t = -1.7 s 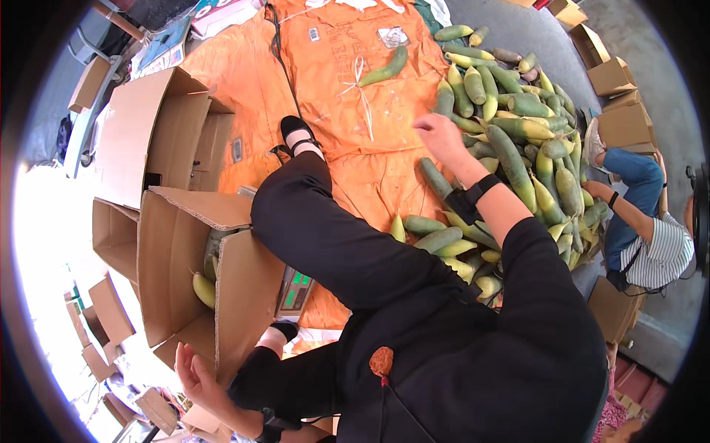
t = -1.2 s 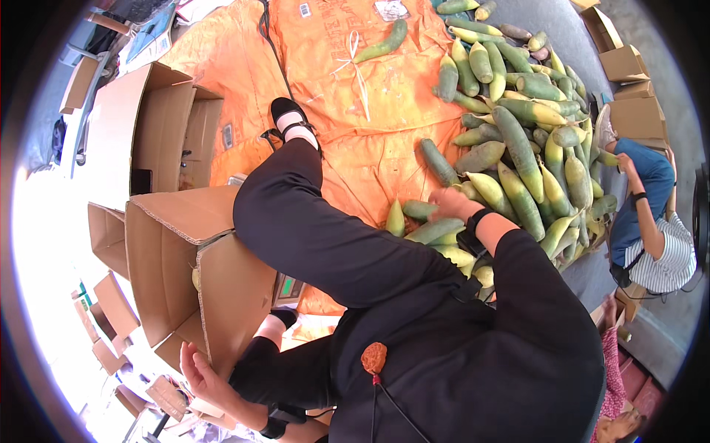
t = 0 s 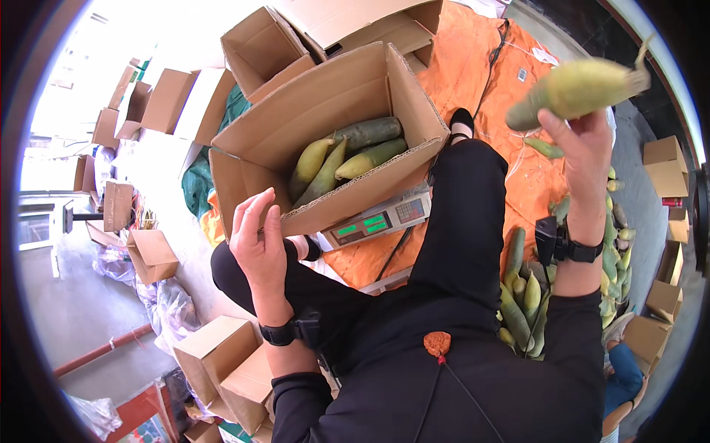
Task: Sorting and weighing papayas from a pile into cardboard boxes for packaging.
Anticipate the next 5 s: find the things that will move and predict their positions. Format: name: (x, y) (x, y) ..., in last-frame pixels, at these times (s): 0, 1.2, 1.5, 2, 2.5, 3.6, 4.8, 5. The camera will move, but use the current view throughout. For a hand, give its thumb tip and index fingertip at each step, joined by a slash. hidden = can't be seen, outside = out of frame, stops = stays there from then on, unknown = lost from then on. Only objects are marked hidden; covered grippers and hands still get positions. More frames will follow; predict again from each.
pair of empty cardboard boxes: (233, 371) (233, 371) (233, 371) (233, 371) (233, 371) (227, 389) (243, 371) (242, 361)
left hand: (274, 207)/(270, 193) (305, 236)/(302, 226) (328, 241)/(328, 232) (345, 243)/(344, 234) (358, 240)/(353, 234) (255, 374)/(257, 379) (234, 393)/(230, 388) (233, 384)/(230, 381)
right hand: (543, 114)/(557, 78) (473, 73)/(468, 70) (466, 80)/(462, 77) (460, 83)/(456, 81) (452, 81)/(448, 80) (412, 82)/(405, 83) (451, 77)/(443, 81) (453, 76)/(445, 81)

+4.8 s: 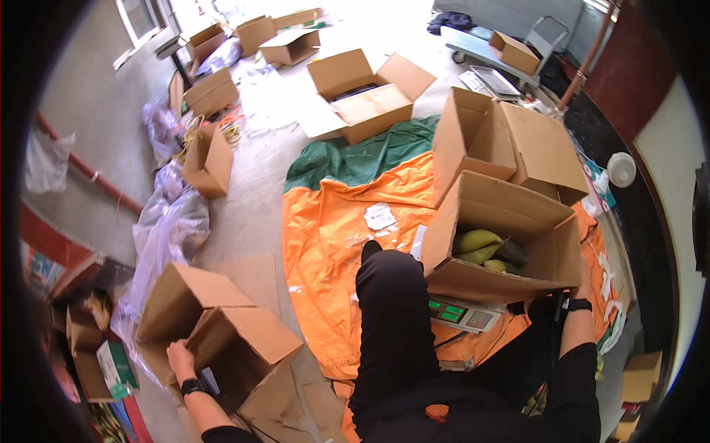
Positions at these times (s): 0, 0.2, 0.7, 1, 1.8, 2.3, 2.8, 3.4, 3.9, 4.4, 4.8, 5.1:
open cardboard box of papayas: (505, 240) (505, 240) (505, 240) (505, 240) (505, 240) (505, 240) (505, 240) (500, 247) (493, 228) (390, 151) (255, 253) (246, 380)
pair of empty cardboard boxes: (216, 338) (222, 328) (218, 332) (224, 285) (404, 132) (396, 133) stops
left hand: (186, 346)/(185, 339) (193, 339)/(191, 333) (200, 337)/(193, 334) (206, 275)/(196, 272) (402, 122)/(399, 123) (404, 113)/(396, 115) (492, 205)/(471, 192) (455, 223)/(444, 221) (427, 199)/(426, 199) (281, 148)/(266, 163) (190, 310)/(185, 316) (209, 431)/(208, 438)
right hand: (574, 251)/(567, 251) (577, 252)/(570, 252) (576, 256)/(565, 259) (573, 257)/(564, 259) (583, 282)/(580, 275) (584, 276)/(585, 266) (616, 310)/(618, 298) (572, 251)/(570, 253) (580, 230)/(575, 234) (545, 110)/(536, 116) (394, 153)/(408, 167) (289, 332)/(303, 330)

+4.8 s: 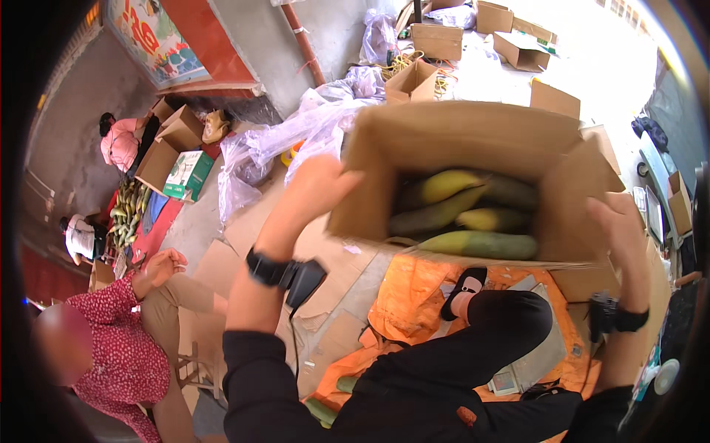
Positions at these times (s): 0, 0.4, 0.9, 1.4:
open cardboard box of papayas: (472, 188) (326, 271) (302, 330) (317, 333)
left hand: (356, 183)/(339, 184) (239, 281)/(229, 285) (237, 296)/(228, 299) (301, 261)/(296, 260)
right hand: (591, 206)/(589, 221) (404, 264)/(412, 271) (355, 307)/(371, 313) (580, 278)/(575, 296)

